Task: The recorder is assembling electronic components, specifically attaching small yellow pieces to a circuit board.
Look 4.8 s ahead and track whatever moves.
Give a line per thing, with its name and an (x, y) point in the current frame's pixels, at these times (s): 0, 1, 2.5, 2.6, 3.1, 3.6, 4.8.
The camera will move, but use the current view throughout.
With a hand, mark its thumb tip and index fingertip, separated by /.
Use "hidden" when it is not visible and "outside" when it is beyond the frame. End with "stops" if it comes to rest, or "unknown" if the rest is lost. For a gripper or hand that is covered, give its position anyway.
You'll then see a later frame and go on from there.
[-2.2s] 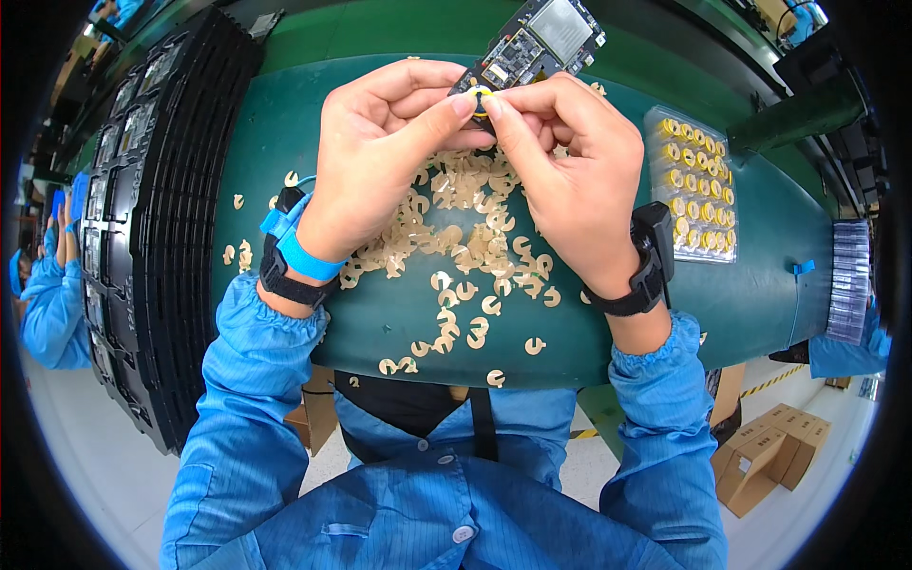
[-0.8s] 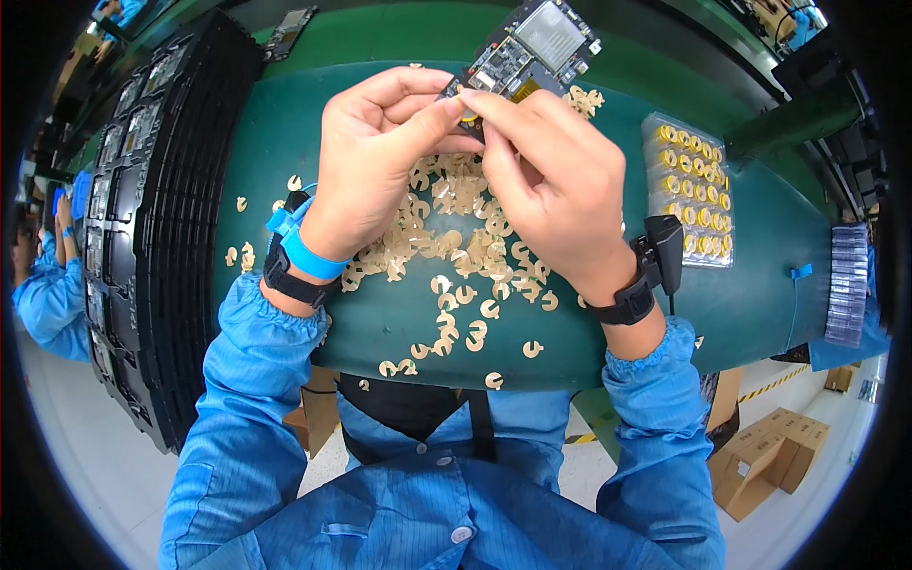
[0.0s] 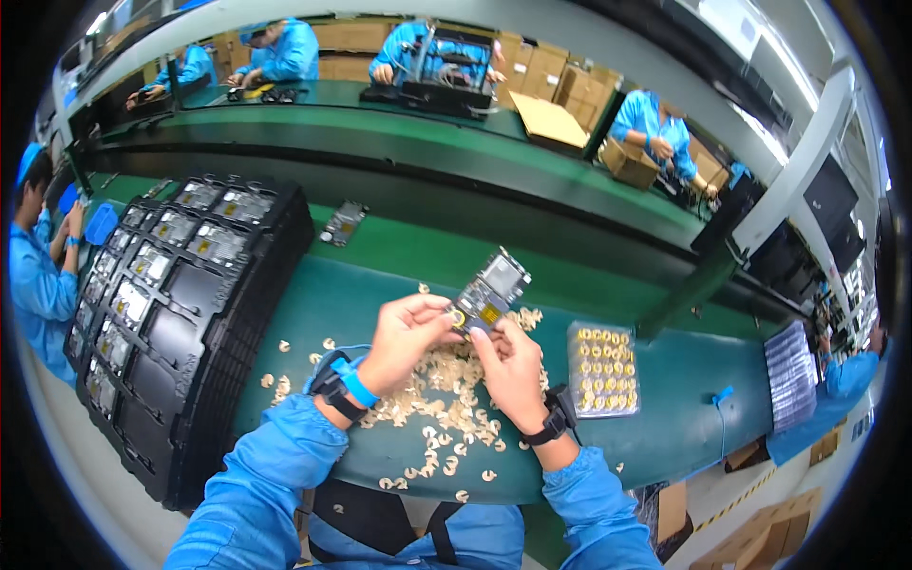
black circuit board: (489, 292) hidden (576, 274) stops
black circuit board: (343, 224) (343, 224) (438, 247) (437, 249) (429, 256) (440, 275) (472, 296)
left hand: (449, 317)/(454, 305) (450, 307)/(459, 302) (410, 268)/(420, 265) (409, 268)/(418, 265) (408, 280)/(414, 271) (417, 287)/(424, 271) (450, 315)/(457, 316)
right hand: (474, 332)/(478, 330) (516, 256)/(519, 241) (506, 309)/(516, 291) (507, 320)/(514, 303) (589, 331)/(590, 324) (602, 352)/(600, 344) (472, 322)/(470, 311)

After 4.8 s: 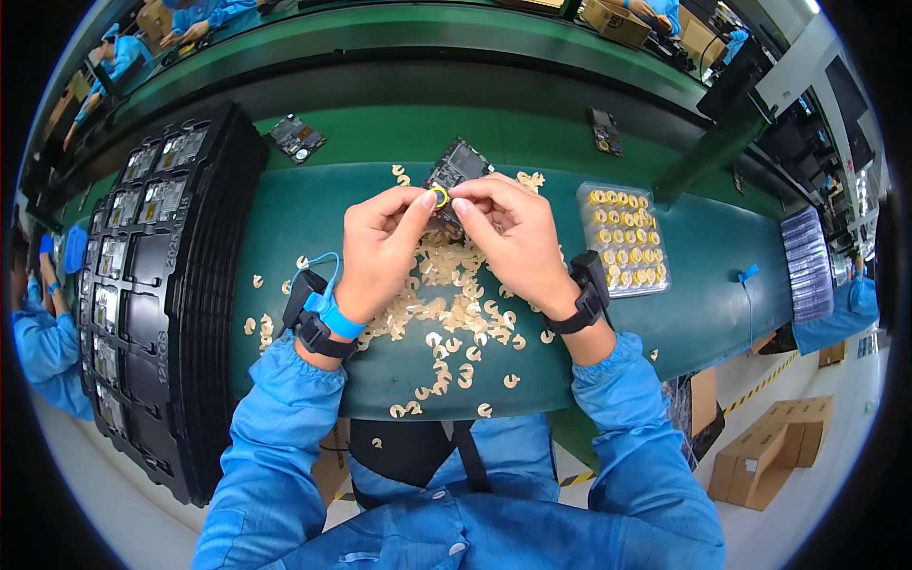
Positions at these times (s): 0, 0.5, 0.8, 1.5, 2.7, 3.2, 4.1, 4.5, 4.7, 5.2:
black circuit board: (457, 174) (456, 183) (456, 181) (458, 179) (466, 180) (474, 164) (482, 169) stops
yellow-rimmed coin cell: (437, 197) (449, 204) (449, 208) (444, 198) (447, 205) (460, 199) (449, 209) stops
left hand: (433, 201)/(443, 201) (441, 206)/(447, 205) (436, 210)/(443, 203) (431, 203)/(444, 199) (438, 210)/(453, 206) (433, 202)/(437, 167) unknown
right hand: (462, 206)/(457, 192) (464, 220)/(463, 213) (462, 224)/(463, 216) (465, 208)/(472, 199) (465, 212)/(468, 204) (474, 200)/(474, 200) (466, 213)/(470, 212) stops

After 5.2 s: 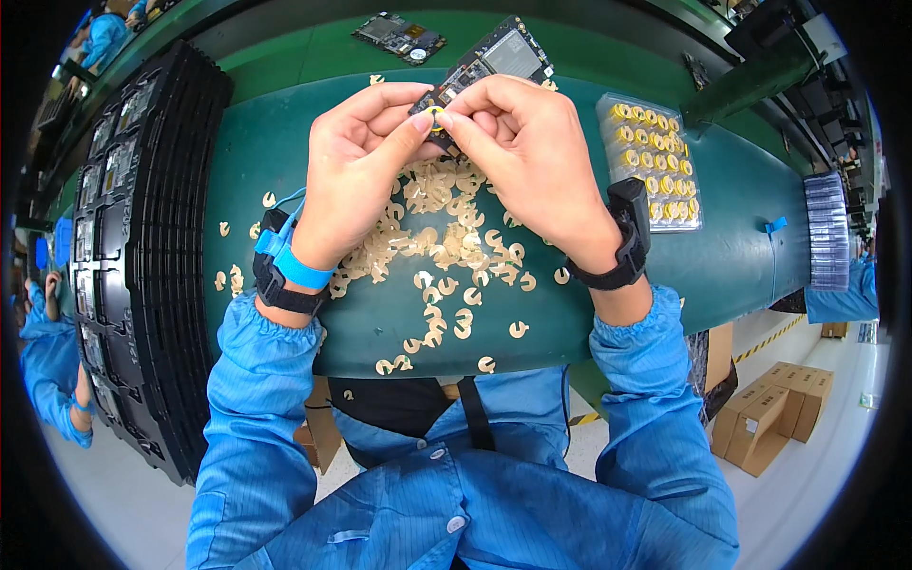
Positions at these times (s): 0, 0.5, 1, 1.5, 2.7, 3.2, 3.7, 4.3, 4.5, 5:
black circuit board: (487, 74) (485, 76) (475, 78) (453, 61) (600, 40) stops
black circuit board: (399, 37) (399, 37) (399, 37) (399, 37) (477, 27) (438, 29) (442, 40) (425, 42) (425, 43) (436, 128)
yellow-rimmed coin cell: (435, 118) (436, 117) (431, 118) (418, 103) hidden hidden hidden hidden hidden hidden
left hand: (424, 120)/(433, 91) (424, 116)/(432, 87) (421, 113)/(432, 86) (415, 102)/(421, 77) (422, 103)/(436, 104) (401, 85)/(419, 83) (384, 84)/(403, 75) (393, 82)/(405, 67) (408, 90)/(410, 65) (405, 108)/(432, 109)
right hand: (457, 124)/(465, 121) (453, 119)/(466, 120) (450, 126)/(453, 116) (461, 118)/(451, 97) (497, 33)/(505, 12) (463, 47)/(459, 42) (572, 93)/(580, 87) (669, 185)/(669, 175) (670, 164)/(671, 157) (438, 99)/(450, 100)

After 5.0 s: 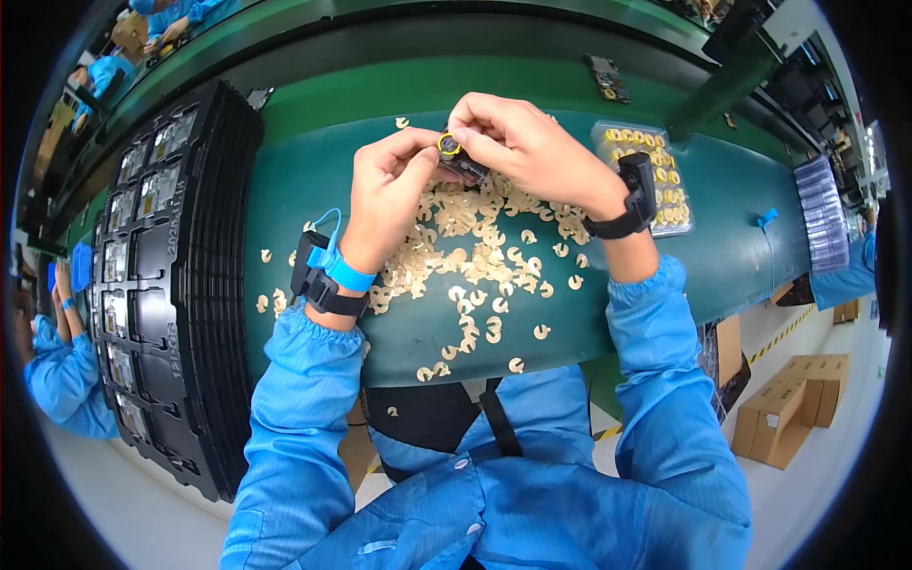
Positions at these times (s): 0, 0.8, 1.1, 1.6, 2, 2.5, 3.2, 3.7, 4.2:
black circuit board: (465, 161) (456, 124) (452, 124) (448, 111) (460, 113) (462, 110) (464, 106) (451, 116) (452, 132)
yellow-rimmed coin cell: (449, 144) (435, 136) (434, 134) (444, 135) (443, 137) (441, 138) (444, 139) (421, 125) (438, 124)
left hand: (434, 146)/(455, 146) (419, 129)/(438, 136) (422, 129)/(440, 136) (430, 141)/(436, 135) (436, 147)/(442, 140) (433, 141)/(434, 136) (431, 141)/(432, 134) (404, 124)/(418, 120) (422, 130)/(439, 133)
right hand: (463, 137)/(471, 137) (462, 150)/(464, 150) (455, 144)/(456, 146) (461, 151)/(465, 149) (458, 155)/(467, 153) (464, 155)/(471, 148) (460, 155)/(472, 151) (473, 132)/(483, 136) (462, 136)/(463, 123)

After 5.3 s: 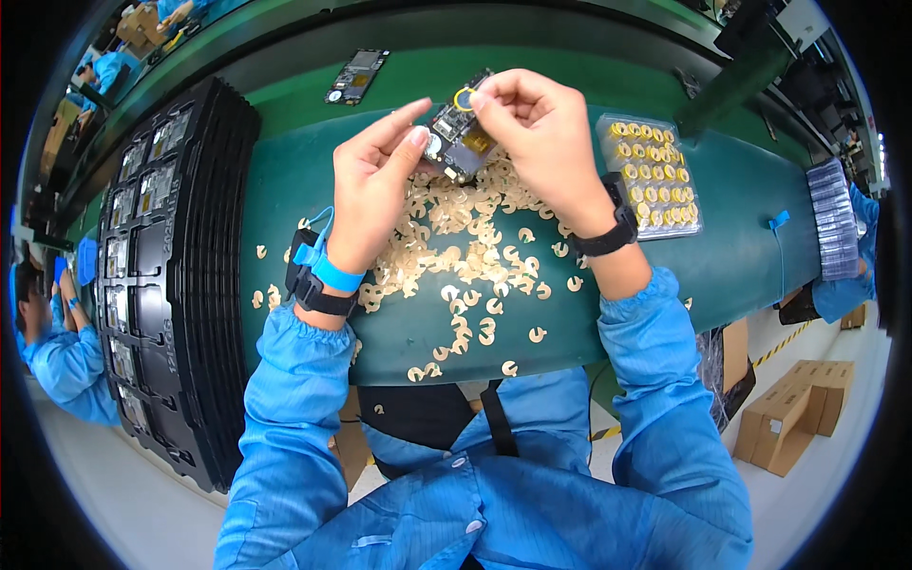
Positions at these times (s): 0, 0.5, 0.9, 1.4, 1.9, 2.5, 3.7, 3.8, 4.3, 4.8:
black circuit board: (463, 131) (473, 105) (474, 102) (475, 98) (476, 94) (472, 91) (449, 84) (456, 76) (537, 63) (595, 60)
black circuit board: (358, 77) (358, 77) (358, 77) (358, 77) (358, 77) (358, 77) (358, 77) (358, 77) (358, 77) (410, 42)
yellow-rimmed coin cell: (465, 100) (439, 140) (439, 141) (440, 141) (439, 139) (435, 136) (435, 131) (446, 123) hidden hidden
left hand: (426, 133)/(438, 113) (420, 128)/(441, 123) (420, 130)/(440, 126) (427, 136)/(439, 121) (429, 133)/(436, 120) (423, 128)/(429, 115) (414, 127)/(425, 116) (413, 127)/(426, 116) (422, 133)/(432, 130) (424, 130)/(434, 125)
right hand: (469, 106)/(471, 111) (454, 141)/(459, 141) (454, 143)/(462, 144) (459, 140)/(469, 142) (458, 139)/(470, 141) (452, 139)/(464, 137) (472, 112)/(478, 123) (483, 102)/(487, 114) (521, 60)/(539, 44) (481, 33)/(486, 10)

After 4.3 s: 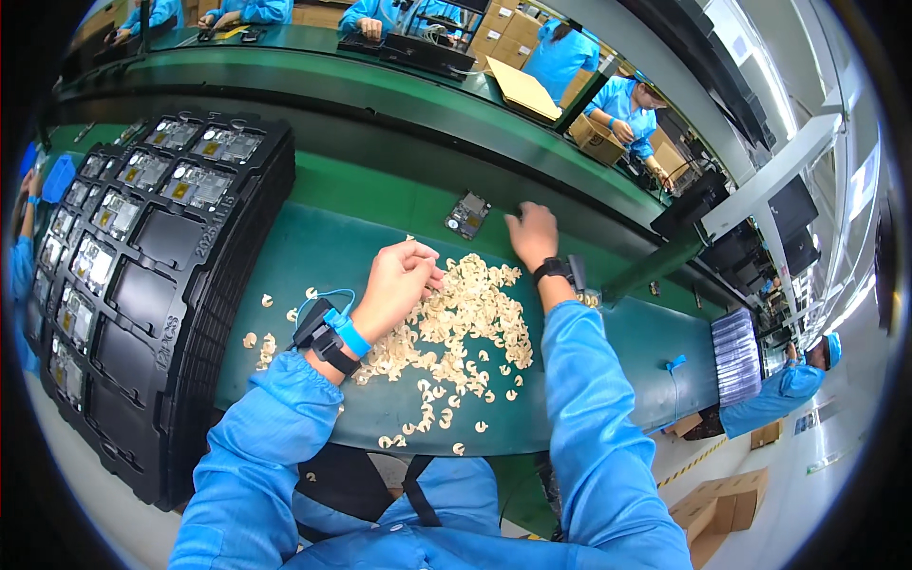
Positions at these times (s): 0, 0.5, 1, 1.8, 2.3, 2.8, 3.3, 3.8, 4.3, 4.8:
black circuit board: (528, 236) (563, 240) stops
black circuit board: (467, 215) (482, 209) (499, 246) (492, 254) (487, 257) (487, 260) (491, 286) (495, 272) (487, 263) (488, 259)
yellow-rimmed coin cell: hidden hidden hidden hidden (596, 315) (469, 263) (466, 273) (461, 270) (458, 264) (438, 252)
left hand: (431, 259)/(436, 259) (435, 258)/(440, 256) (449, 259)/(459, 256) (430, 251)/(437, 242) (428, 252)/(440, 242) (448, 263)/(457, 266) (459, 273)/(463, 276) (455, 270)/(460, 272) (450, 264)/(454, 262) (436, 250)/(445, 250)
right hand: (504, 220)/(520, 210) (489, 193)/(499, 175) (489, 213)/(490, 192) (602, 335)/(606, 324) (606, 323)/(605, 316) (478, 268)/(469, 261) (475, 267)/(469, 243) (475, 270)/(472, 269) stops

